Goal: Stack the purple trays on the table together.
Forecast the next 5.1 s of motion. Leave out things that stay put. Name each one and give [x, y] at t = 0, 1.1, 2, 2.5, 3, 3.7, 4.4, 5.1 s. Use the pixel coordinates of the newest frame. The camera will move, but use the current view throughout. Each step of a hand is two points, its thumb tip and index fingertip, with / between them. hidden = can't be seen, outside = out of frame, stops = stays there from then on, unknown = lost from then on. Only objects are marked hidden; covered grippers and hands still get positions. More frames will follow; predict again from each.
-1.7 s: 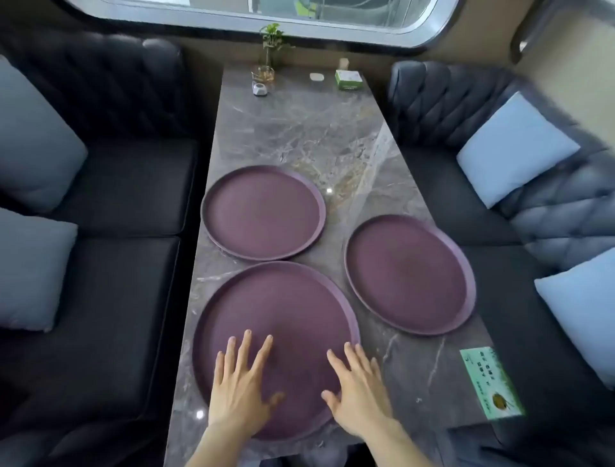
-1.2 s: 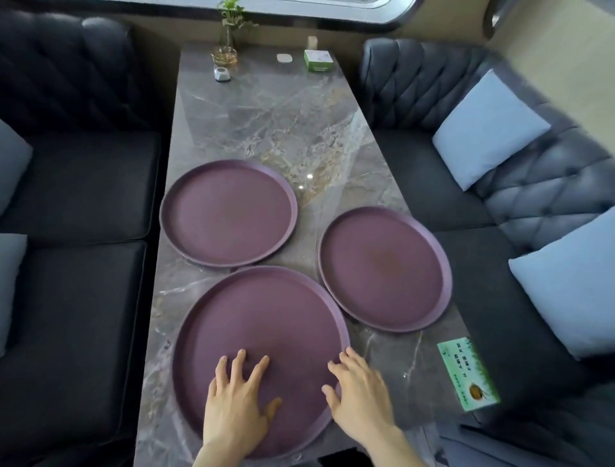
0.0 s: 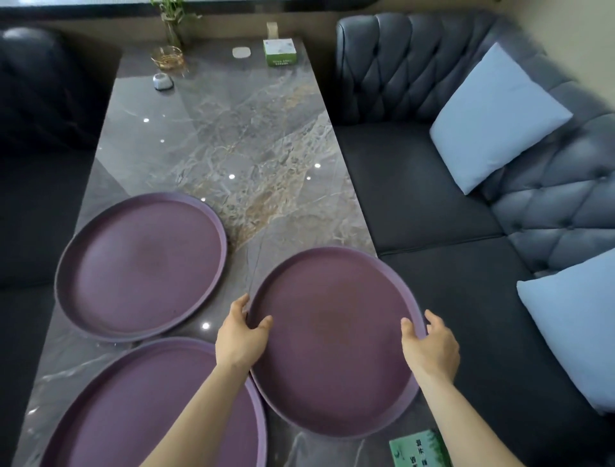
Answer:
round purple tray: [336, 341] [182, 441] [195, 433] [197, 427] [197, 427] [197, 427] hidden hidden
round purple tray: [141, 266] [141, 266] [141, 266] [141, 266] [141, 266] [144, 277] [140, 442] outside
left hand: [269, 317]/[245, 293] outside/[34, 448] outside/[33, 450] [30, 434]/[18, 408] [58, 313]/[45, 310] [56, 325]/[47, 294] outside/[14, 442] outside/[16, 466]
right hand: [405, 319]/[429, 312] [215, 465]/[257, 431] outside/[253, 442] [226, 425]/[256, 400] [212, 286]/[230, 279] [219, 260]/[245, 254] outside outside

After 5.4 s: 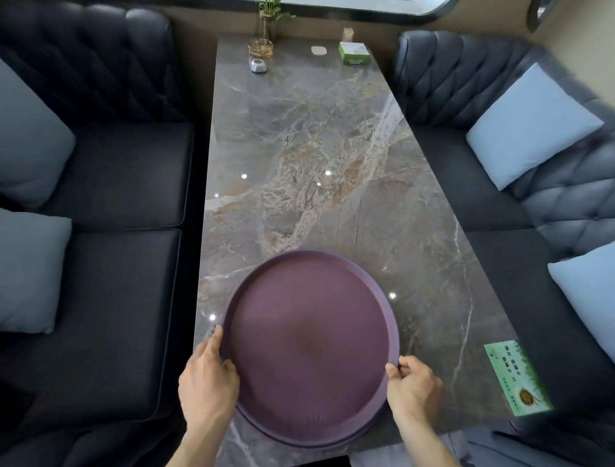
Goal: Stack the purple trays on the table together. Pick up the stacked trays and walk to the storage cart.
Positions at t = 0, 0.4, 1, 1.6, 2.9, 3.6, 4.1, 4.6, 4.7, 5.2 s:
round purple tray: [310, 345] [310, 345] [310, 346] [311, 348] [418, 188] outside outside hidden hidden hidden
left hand: [224, 369]/[221, 327] [224, 372]/[221, 323] [228, 341]/[221, 308] [229, 343]/[224, 312] [326, 130]/[262, 83] outside outside unknown
right hand: [392, 367]/[393, 368] [391, 367]/[393, 366] [393, 368]/[394, 368] [385, 356]/[400, 352] [538, 156]/[588, 134] outside unknown

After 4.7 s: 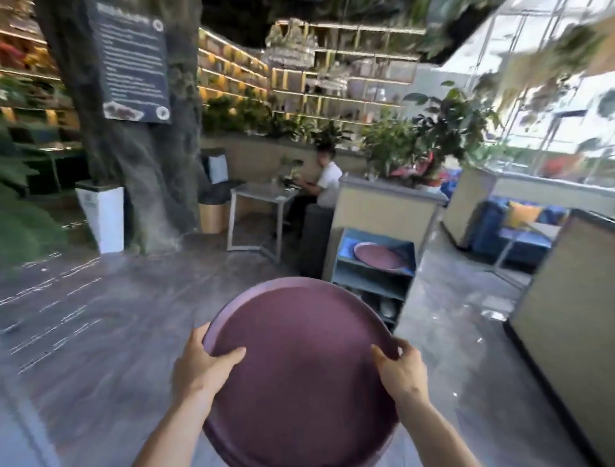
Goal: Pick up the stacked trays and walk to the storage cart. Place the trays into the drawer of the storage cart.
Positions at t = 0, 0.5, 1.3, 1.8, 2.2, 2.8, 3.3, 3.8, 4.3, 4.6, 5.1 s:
round purple tray: [301, 377] [420, 362] [404, 292] [385, 259] [390, 247] [389, 248] [381, 255] stops
left hand: [245, 349]/[214, 327] [375, 327]/[344, 305] [373, 270]/[352, 257] [363, 243]/[348, 233] [373, 232]/[360, 225] [374, 239]/[363, 233] [364, 245]/[356, 242] stops
right hand: [372, 347]/[388, 342] [493, 351]/[505, 350] [451, 284]/[461, 286] [421, 255]/[429, 258] [419, 245]/[426, 248] [413, 247]/[419, 249] [405, 253]/[411, 255] [400, 254]/[408, 257] [406, 258]/[406, 257] stops

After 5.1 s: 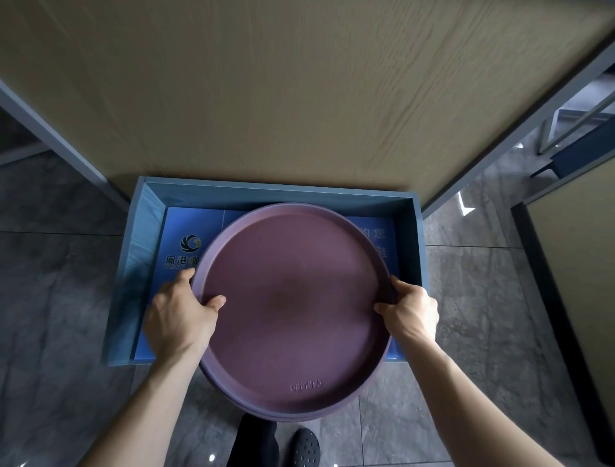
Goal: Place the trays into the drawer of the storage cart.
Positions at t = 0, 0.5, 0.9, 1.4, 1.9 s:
left hand: [226, 298]/[191, 273] [227, 299]/[191, 278] [228, 301]/[190, 263] [292, 350]/[258, 278] [287, 345]/[259, 276]
right hand: [378, 305]/[394, 275] [379, 306]/[395, 276] [374, 305]/[389, 258] [312, 337]/[342, 275] [315, 337]/[340, 275]

